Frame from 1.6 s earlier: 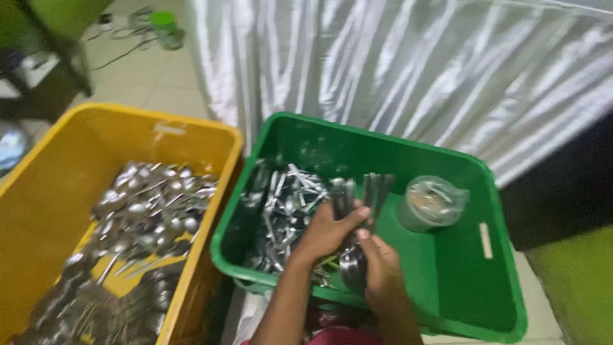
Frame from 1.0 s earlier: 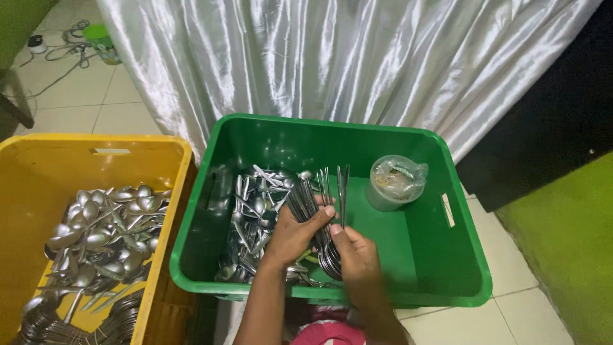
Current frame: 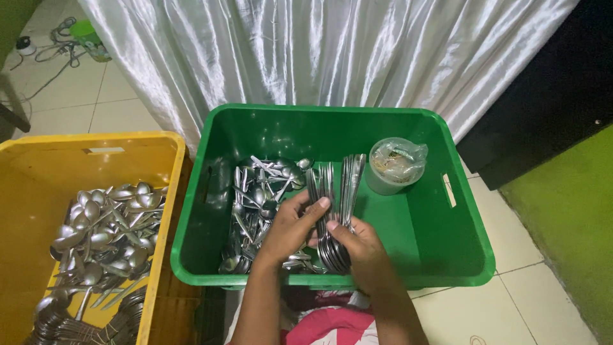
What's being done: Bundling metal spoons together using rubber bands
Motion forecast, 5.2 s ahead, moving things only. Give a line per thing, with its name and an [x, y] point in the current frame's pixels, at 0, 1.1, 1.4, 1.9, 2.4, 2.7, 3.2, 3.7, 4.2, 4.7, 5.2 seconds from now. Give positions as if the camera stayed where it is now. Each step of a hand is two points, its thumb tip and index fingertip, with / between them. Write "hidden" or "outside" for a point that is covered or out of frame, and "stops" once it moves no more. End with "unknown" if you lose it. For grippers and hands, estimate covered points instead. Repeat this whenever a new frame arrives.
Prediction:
bundle of metal spoons: [333, 216] [340, 217] [338, 217] [335, 217] [338, 218] [340, 218] [349, 210] [317, 223] [340, 217] [327, 217] [314, 218]
left hand: [326, 204]/[331, 205] [325, 216]/[328, 208] [324, 214]/[325, 208] [323, 212]/[325, 206] [323, 211]/[322, 204] [331, 205]/[324, 200] [303, 197]/[314, 206] [301, 198]/[293, 202] [291, 192]/[303, 211] [314, 193]/[317, 192] [303, 194]/[314, 199]
right hand: [333, 227]/[322, 226] [340, 226]/[331, 225] [336, 229]/[331, 224] [335, 231]/[333, 227] [331, 221]/[333, 225] [325, 215]/[329, 223] [339, 210]/[339, 215] [301, 267]/[309, 229] [338, 248]/[335, 217] [317, 238]/[325, 210] [300, 246]/[304, 226]

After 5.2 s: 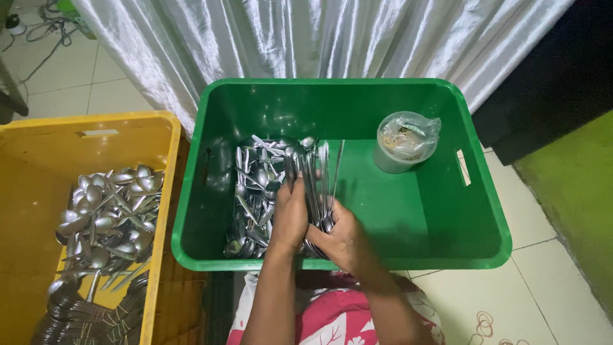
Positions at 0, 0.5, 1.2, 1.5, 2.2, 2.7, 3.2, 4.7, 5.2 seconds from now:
bundle of metal spoons: [316, 199] [323, 205] [325, 204] [325, 203] [320, 207] [316, 210] [320, 202] [386, 193] [333, 169]
left hand: [304, 174]/[317, 179] [319, 184]/[306, 156] [311, 179]/[312, 170] [308, 174]/[318, 190] [316, 185]/[317, 197] [323, 189]/[333, 197] [342, 219]/[352, 226] [398, 237]/[390, 236] [355, 198]/[352, 203]
right hand: [302, 229]/[306, 208] [306, 226]/[307, 214] [311, 225]/[314, 211] [312, 221]/[313, 216] [320, 223]/[310, 223] [311, 232]/[304, 230] [304, 249]/[310, 229] unknown

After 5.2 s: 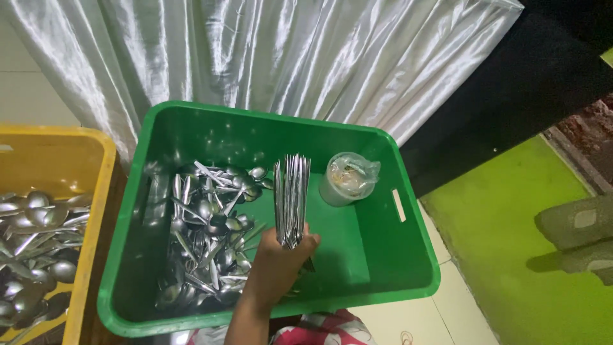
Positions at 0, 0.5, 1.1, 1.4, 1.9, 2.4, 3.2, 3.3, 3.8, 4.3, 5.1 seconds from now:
bundle of metal spoons: [291, 211] [288, 210] [276, 215] [273, 221] [277, 236] [271, 217] [317, 245] [314, 247] [315, 245] [322, 250] [344, 247]
yellow rubber band: hidden hidden [339, 175] [340, 181] [333, 195] [341, 205] [345, 240] [335, 241] [328, 248] [336, 240] [355, 245]
yellow rubber band: hidden hidden hidden [330, 187] [315, 216] hidden hidden hidden hidden hidden [324, 222]
left hand: [313, 241]/[310, 246] [310, 239]/[307, 246] [295, 232]/[300, 237] [293, 239]/[297, 241] [293, 256]/[295, 248] [290, 240]/[295, 223] [328, 277]/[333, 269] [327, 280]/[334, 276] [328, 275]/[325, 276] [336, 278]/[328, 281] [337, 251]/[343, 286]

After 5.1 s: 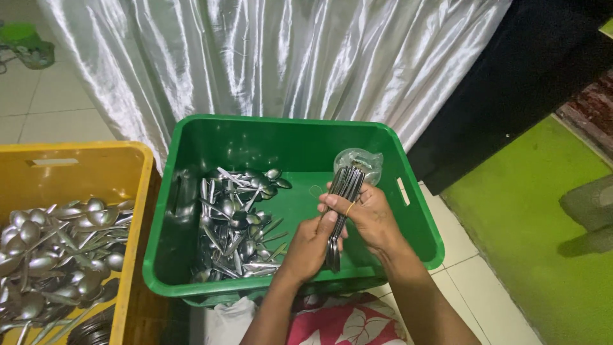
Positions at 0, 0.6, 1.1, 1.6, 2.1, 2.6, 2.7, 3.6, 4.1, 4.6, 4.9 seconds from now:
bundle of metal spoons: [340, 211] [354, 229] [363, 279] [325, 225] [339, 227] [328, 229] [299, 214] [354, 249] [323, 236] [354, 245] [350, 245]
yellow rubber band: [350, 208] [392, 197] [361, 275] [358, 277] [371, 217] [340, 234] [325, 228] [359, 232] [328, 252] [366, 242] [353, 240]
left hand: [334, 214]/[342, 245] [358, 241]/[352, 258] [383, 295]/[379, 305] [313, 216]/[330, 251] [340, 237]/[344, 254] [326, 237]/[330, 256] [297, 221]/[313, 243] [352, 263]/[344, 277] [313, 247]/[329, 255] [341, 252]/[343, 253] [350, 257]/[341, 254]
right hand: [327, 199]/[329, 189] [375, 214]/[366, 177] [369, 269]/[345, 268] [409, 297]/[414, 314] [365, 223]/[373, 165] [372, 219]/[374, 230] [395, 252]/[391, 264] [361, 206]/[348, 200] [351, 294]/[348, 294] [431, 253]/[416, 224] [394, 245]/[389, 234]

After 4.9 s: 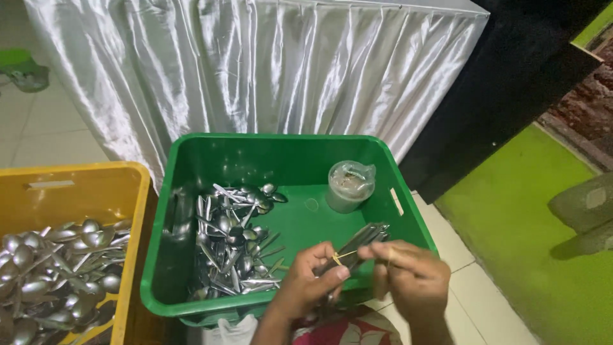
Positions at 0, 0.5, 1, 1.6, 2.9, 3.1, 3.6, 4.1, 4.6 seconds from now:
bundle of metal spoons: [343, 261] [355, 267] [360, 271] [363, 273] [334, 244] [342, 246] [342, 251] [337, 242] [338, 242]
yellow rubber band: [345, 257] [357, 259] [362, 264] [367, 266] [349, 238] [350, 242] [346, 248] [341, 241] [341, 241]
left hand: [343, 273]/[334, 270] [347, 280]/[349, 273] [348, 282]/[352, 275] [348, 281]/[354, 278] [326, 256]/[329, 245] [332, 260]/[336, 248] [349, 265]/[349, 270] [343, 251]/[339, 267] [343, 255]/[341, 262]
right hand: [385, 261]/[380, 250] [393, 235]/[387, 257] [414, 261]/[404, 274] [414, 259]/[409, 266] [381, 229]/[375, 200] [370, 231]/[363, 199] [364, 239]/[354, 209] [357, 233]/[356, 194] [361, 235]/[354, 198]

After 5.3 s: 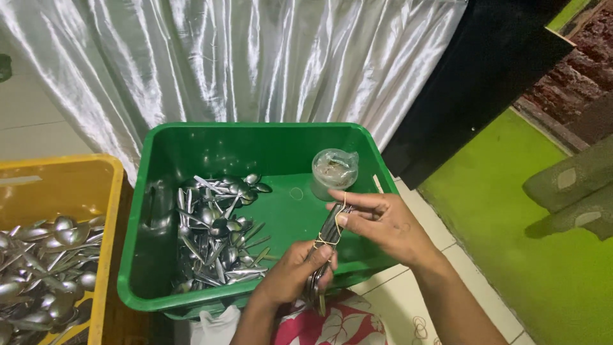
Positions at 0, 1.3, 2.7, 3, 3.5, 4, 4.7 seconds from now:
bundle of metal spoons: [325, 249] [320, 231] [336, 258] [326, 257] [310, 265] [308, 255] [247, 235]
yellow rubber band: [330, 235] [323, 224] [336, 255] [321, 254] [316, 265] [321, 249] [234, 225]
left hand: [326, 249]/[330, 270] [326, 236]/[334, 245] [339, 275]/[335, 286] [335, 268]/[337, 279] [312, 250]/[326, 257] [316, 256]/[314, 260] [249, 219]/[256, 232]
right hand: [344, 223]/[332, 194] [340, 223]/[317, 188] [367, 227]/[348, 236] [370, 250]/[334, 254] [362, 286]/[363, 301] [340, 246]/[347, 233] [354, 181]/[346, 177]

